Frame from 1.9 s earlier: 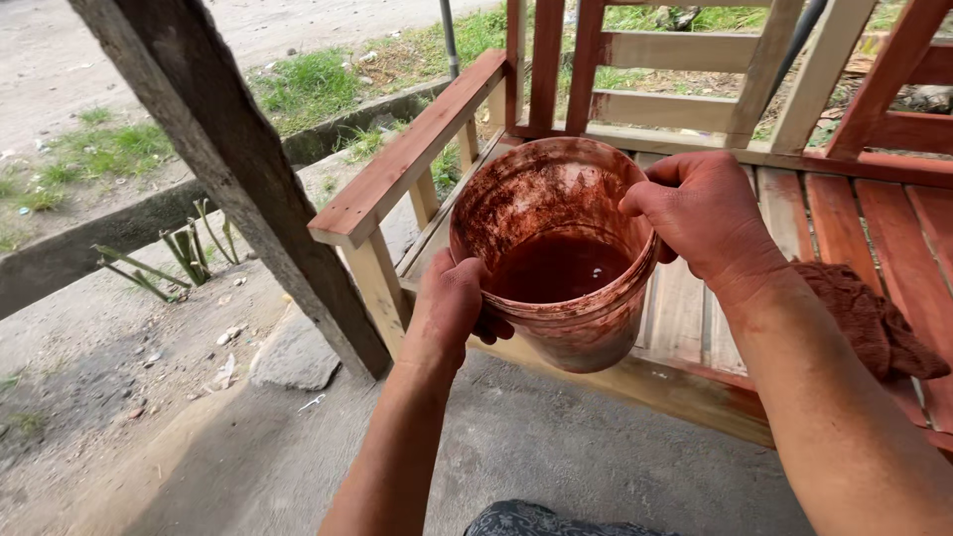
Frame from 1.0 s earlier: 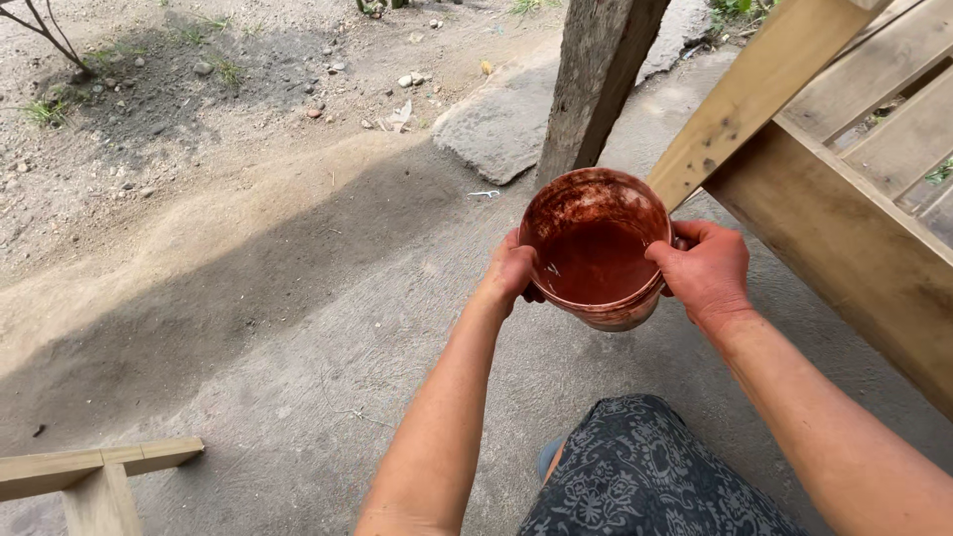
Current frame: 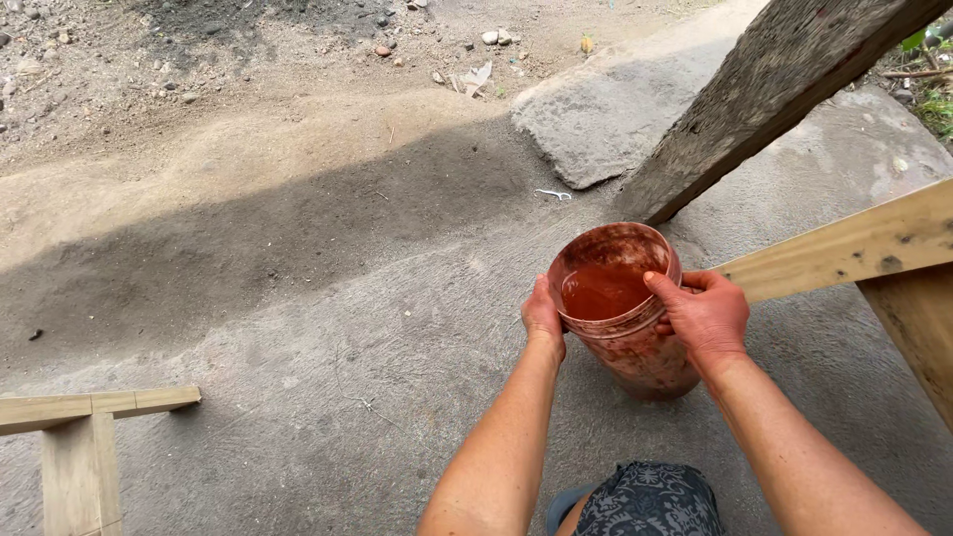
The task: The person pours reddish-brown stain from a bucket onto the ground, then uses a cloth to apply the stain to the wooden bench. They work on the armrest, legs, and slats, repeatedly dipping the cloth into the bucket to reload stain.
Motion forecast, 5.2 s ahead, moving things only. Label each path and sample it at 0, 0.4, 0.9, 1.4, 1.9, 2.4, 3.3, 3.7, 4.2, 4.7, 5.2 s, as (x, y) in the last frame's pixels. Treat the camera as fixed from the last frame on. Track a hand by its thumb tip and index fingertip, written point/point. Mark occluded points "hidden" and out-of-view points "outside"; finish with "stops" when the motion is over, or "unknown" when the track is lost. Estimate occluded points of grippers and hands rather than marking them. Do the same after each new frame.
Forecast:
stained plastic bucket: (624, 310) (610, 307) (600, 306) (593, 305) stops
left hand: (539, 276)/(557, 278) (526, 276)/(543, 278) (518, 276)/(535, 278) (513, 280)/(529, 282) (511, 281)/(526, 286) (508, 285)/(527, 288) (506, 286)/(521, 290) stops
right hand: (652, 275)/(670, 281) (618, 252)/(642, 262) (593, 248)/(626, 257) (580, 250)/(614, 257) (574, 252)/(608, 260) (570, 256)/(605, 262) (566, 258)/(605, 261) (564, 259)/(601, 261) (559, 259)/(598, 261) (553, 260)/(592, 260) (570, 268)/(607, 267)

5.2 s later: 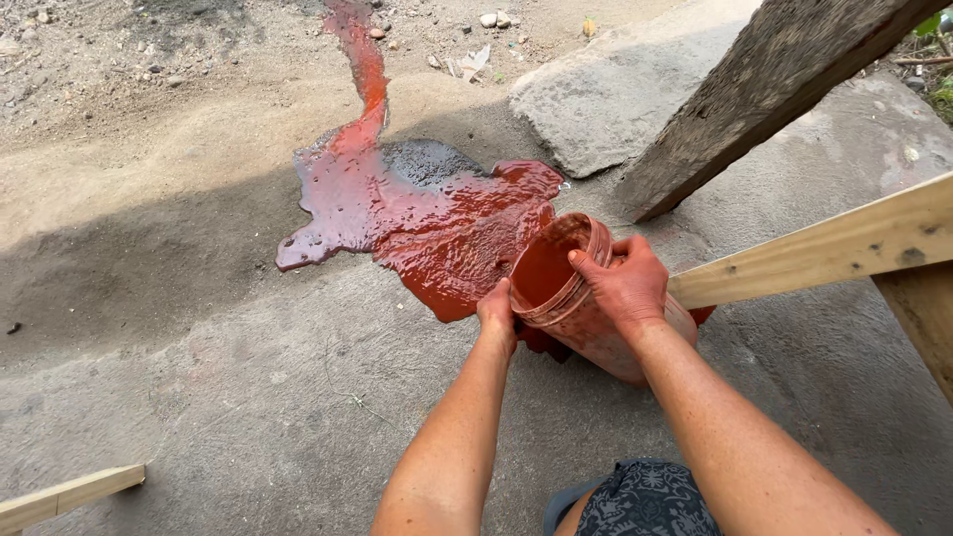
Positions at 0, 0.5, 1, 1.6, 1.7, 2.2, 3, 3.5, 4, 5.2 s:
stained plastic bucket: (593, 298) (629, 327) (690, 374) (768, 432) (856, 476) hidden hidden hidden hidden hidden
left hand: (504, 276)/(515, 281) (579, 295)/(574, 297) (664, 319)/(648, 315) (818, 368)/(767, 342) (935, 393)/(872, 355) unknown
right hand: (571, 255)/(609, 255) (690, 348)/(700, 337) (750, 425)/(751, 407) outside outside outside outside unknown

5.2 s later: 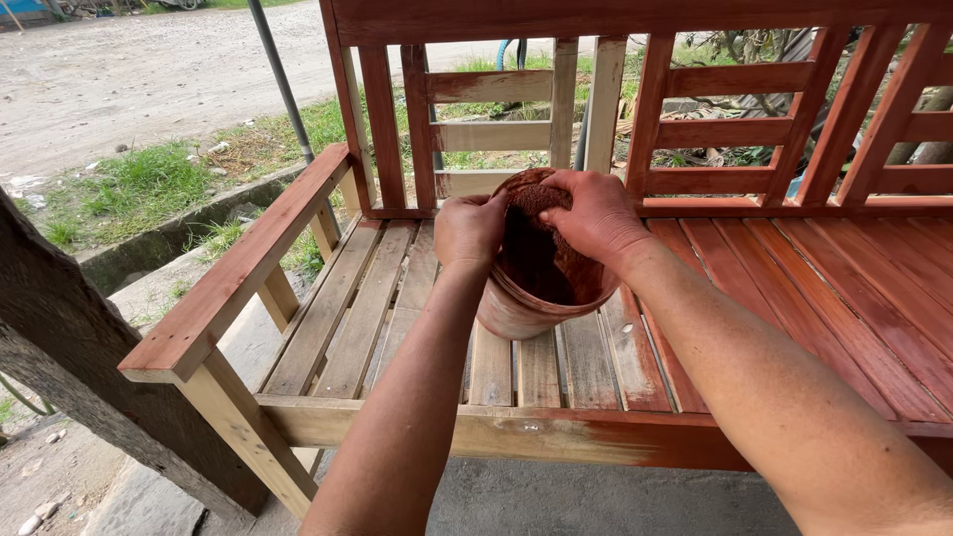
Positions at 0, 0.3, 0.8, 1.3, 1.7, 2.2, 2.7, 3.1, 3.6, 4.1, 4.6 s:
stained plastic bucket: (543, 262) (524, 255) (503, 257) stops
reddish-brown cloth: (542, 216) (543, 188) (524, 133) (496, 122) (513, 141) (506, 162) (493, 140) (394, 142) (367, 315) (277, 384) (152, 337)
left hand: (502, 191)/(491, 200) (477, 184)/(465, 198) (444, 198)/(423, 203) (497, 99)/(459, 115) (501, 116)/(501, 134) (481, 119)/(471, 153) (478, 154)/(459, 141) (372, 116)/(370, 152) (367, 263)/(380, 290) (298, 368)/(270, 360) (208, 333)/(146, 332)
right hand: (544, 217)/(547, 188) (560, 177)/(564, 148) (544, 127)/(552, 108) (532, 90)/(506, 104) (523, 121)/(517, 140) (496, 133)/(502, 143) (526, 140)/(536, 127) (430, 100)/(441, 95) (381, 271)/(351, 282) (303, 347)/(269, 361) (322, 337)/(299, 353)

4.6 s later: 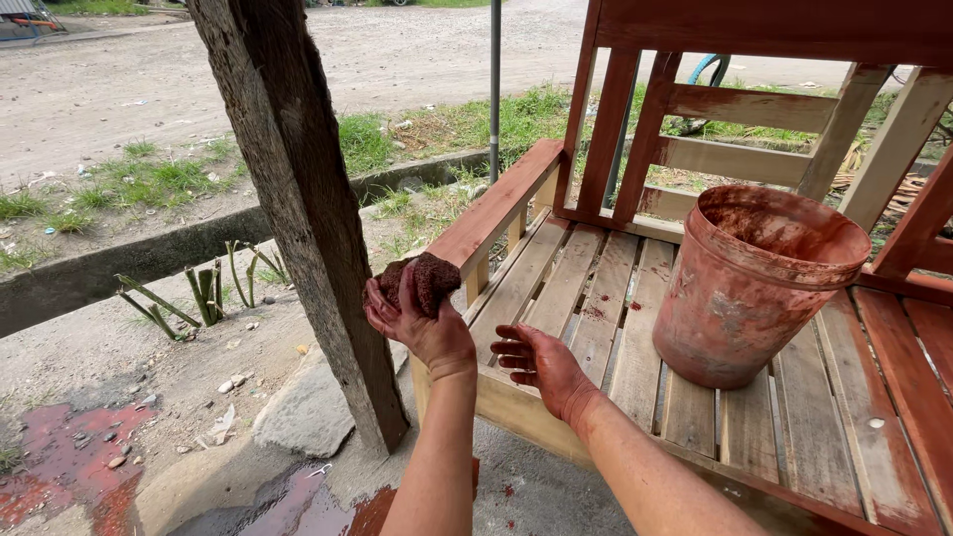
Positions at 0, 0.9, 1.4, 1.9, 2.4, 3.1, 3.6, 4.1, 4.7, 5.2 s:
reddish-brown cloth: (418, 281) (398, 306) (408, 310) (433, 312) (418, 341) (415, 331) (407, 337) (414, 316) (427, 328) (400, 314)
left hand: (437, 289)/(398, 274) (411, 304)/(369, 305) (414, 306)/(380, 303) (441, 312)/(404, 303) (424, 346)/(382, 334) (410, 320)/(372, 314) (420, 335)/(380, 331) (419, 312)/(373, 313) (440, 337)/(408, 321) (415, 319)/(385, 313)
right hand: (523, 322)/(495, 330) (540, 351)/(526, 359) (527, 347)/(517, 353) (522, 353)/(515, 356) (540, 348)/(528, 350) (544, 342)/(533, 345) (546, 340)/(534, 342) (539, 345)/(529, 345) (541, 347)/(530, 347) (549, 344)/(536, 343)

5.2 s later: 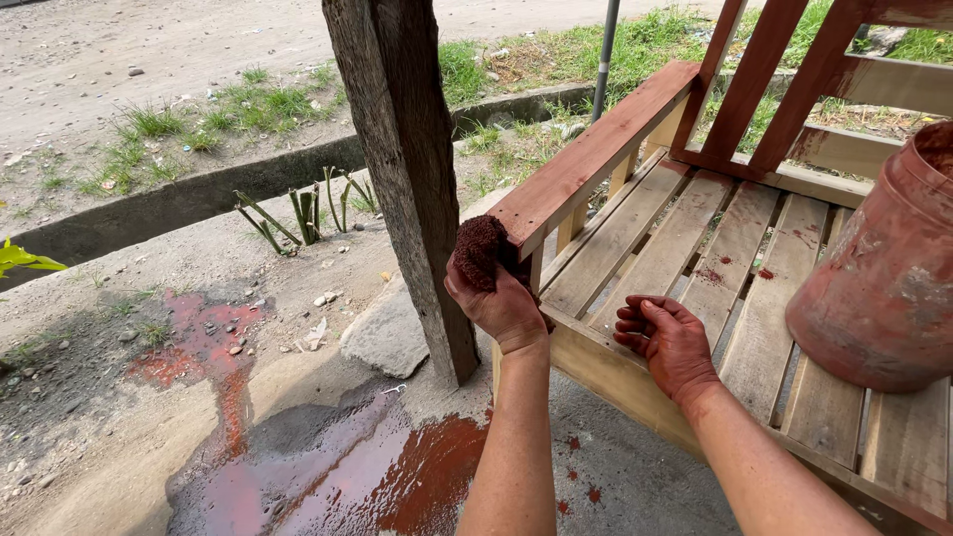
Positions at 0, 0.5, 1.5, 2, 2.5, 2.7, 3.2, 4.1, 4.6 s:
reddish-brown cloth: (485, 253) (492, 257) (501, 350) (499, 331) (503, 333) (520, 283) (505, 401) (507, 312) (503, 418)
left hand: (501, 259)/(470, 250) (499, 265)/(472, 250) (523, 351)/(491, 333) (520, 328)/(484, 323) (528, 324)/(506, 317) (561, 282)/(514, 272) (497, 383)/(489, 397) (530, 316)/(505, 307) (498, 407)/(489, 411)
right hand: (647, 305)/(631, 302) (645, 305)/(631, 303) (655, 301)/(637, 301) (660, 303)/(640, 303) (662, 304)/(639, 304) (662, 305)/(640, 304) (664, 308)/(642, 307) (615, 302)/(598, 293) (595, 275)/(588, 272)

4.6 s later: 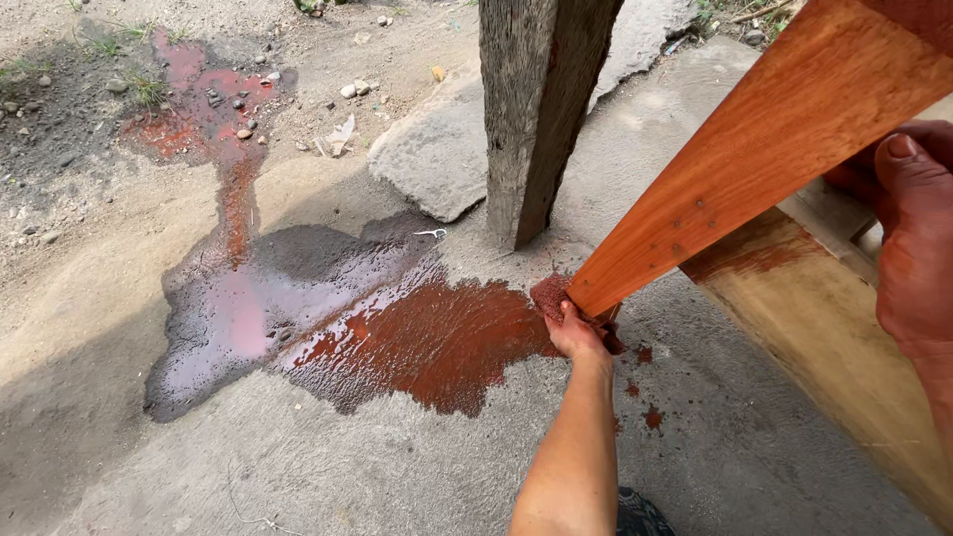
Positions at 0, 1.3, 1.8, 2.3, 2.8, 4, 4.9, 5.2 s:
reddish-brown cloth: (563, 304) (566, 316) (642, 258) (765, 193) (777, 142) (941, 191) (880, 115) (786, 200)
left hand: (561, 291)/(546, 289) (572, 315)/(543, 308) (671, 262)/(631, 244) (776, 246)/(822, 179) (809, 197)/(858, 103) outside/(905, 151) (665, 225)/(695, 163) (919, 152)/outside
right hand: (897, 145)/(866, 134) (859, 165)/(838, 157) (890, 139)/(851, 133) (944, 219)/(901, 206) (947, 217)/(900, 205) outside (832, 147)/(914, 103) (713, 245)/(757, 202)

